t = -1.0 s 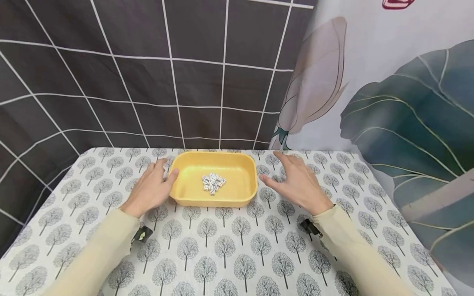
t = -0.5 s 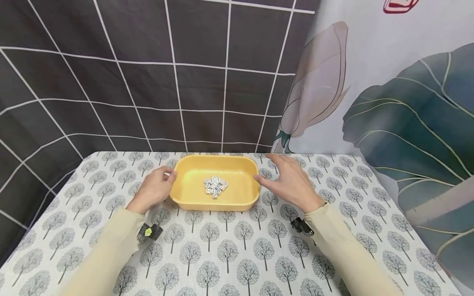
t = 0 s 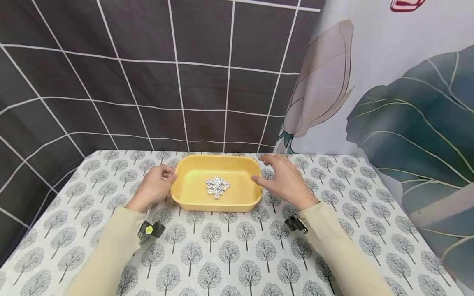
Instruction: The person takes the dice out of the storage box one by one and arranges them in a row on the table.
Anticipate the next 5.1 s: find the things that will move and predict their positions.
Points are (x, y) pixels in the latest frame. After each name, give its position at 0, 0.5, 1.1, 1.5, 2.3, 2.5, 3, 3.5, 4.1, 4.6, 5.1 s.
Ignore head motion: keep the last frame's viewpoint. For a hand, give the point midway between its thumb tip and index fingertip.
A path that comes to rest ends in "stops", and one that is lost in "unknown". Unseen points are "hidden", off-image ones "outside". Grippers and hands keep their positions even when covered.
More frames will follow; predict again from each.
right hand: (259, 168) (252, 167) (243, 169) (237, 171) (232, 174) (231, 177) (232, 184) stops

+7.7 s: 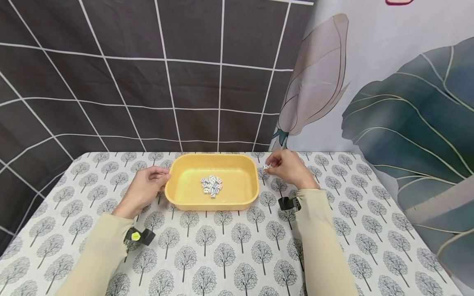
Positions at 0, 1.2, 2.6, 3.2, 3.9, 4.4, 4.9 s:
small white die: (266, 167) (266, 178) stops
right hand: (270, 170) (270, 182) (269, 171) (263, 168) (247, 170) (239, 173) (233, 178)

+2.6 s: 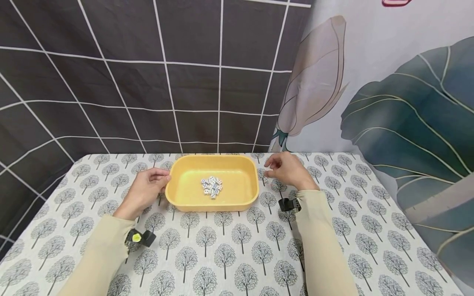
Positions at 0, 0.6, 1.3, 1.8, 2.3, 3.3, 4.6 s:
right hand: (269, 172) (263, 169) (247, 171) (239, 174) (233, 178) (225, 186) (226, 187)

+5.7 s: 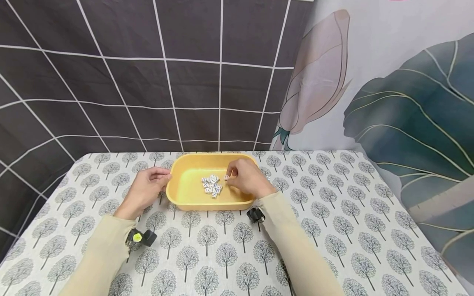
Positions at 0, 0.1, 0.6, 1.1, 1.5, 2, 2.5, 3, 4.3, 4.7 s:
small white die: (227, 178) (227, 177) (230, 175) (238, 172) (248, 167) (256, 166) (267, 165) (274, 167) (272, 177) (271, 178)
right hand: (230, 182) (231, 180) (235, 178) (241, 175) (252, 171) (261, 169) (272, 168) (279, 170) (276, 181) (275, 181)

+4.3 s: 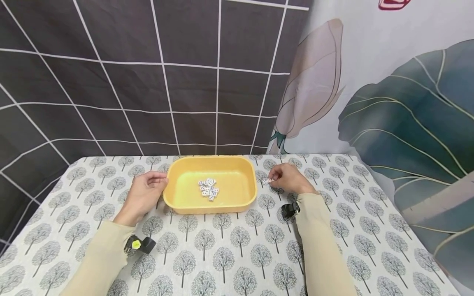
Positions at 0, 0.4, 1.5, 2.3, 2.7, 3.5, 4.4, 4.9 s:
right hand: (273, 184) (272, 184) (269, 185) (265, 174) (258, 172) (238, 177) (224, 188) (222, 191)

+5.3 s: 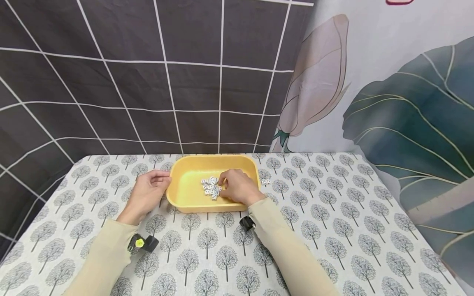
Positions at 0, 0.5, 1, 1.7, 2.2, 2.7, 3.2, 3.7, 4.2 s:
small white die: (219, 188) (221, 189) (223, 188) (227, 183) (230, 180) (242, 176) (250, 173) (259, 170) (268, 171)
right hand: (222, 191) (226, 193) (226, 192) (231, 187) (234, 185) (245, 180) (255, 176) (264, 174) (272, 174)

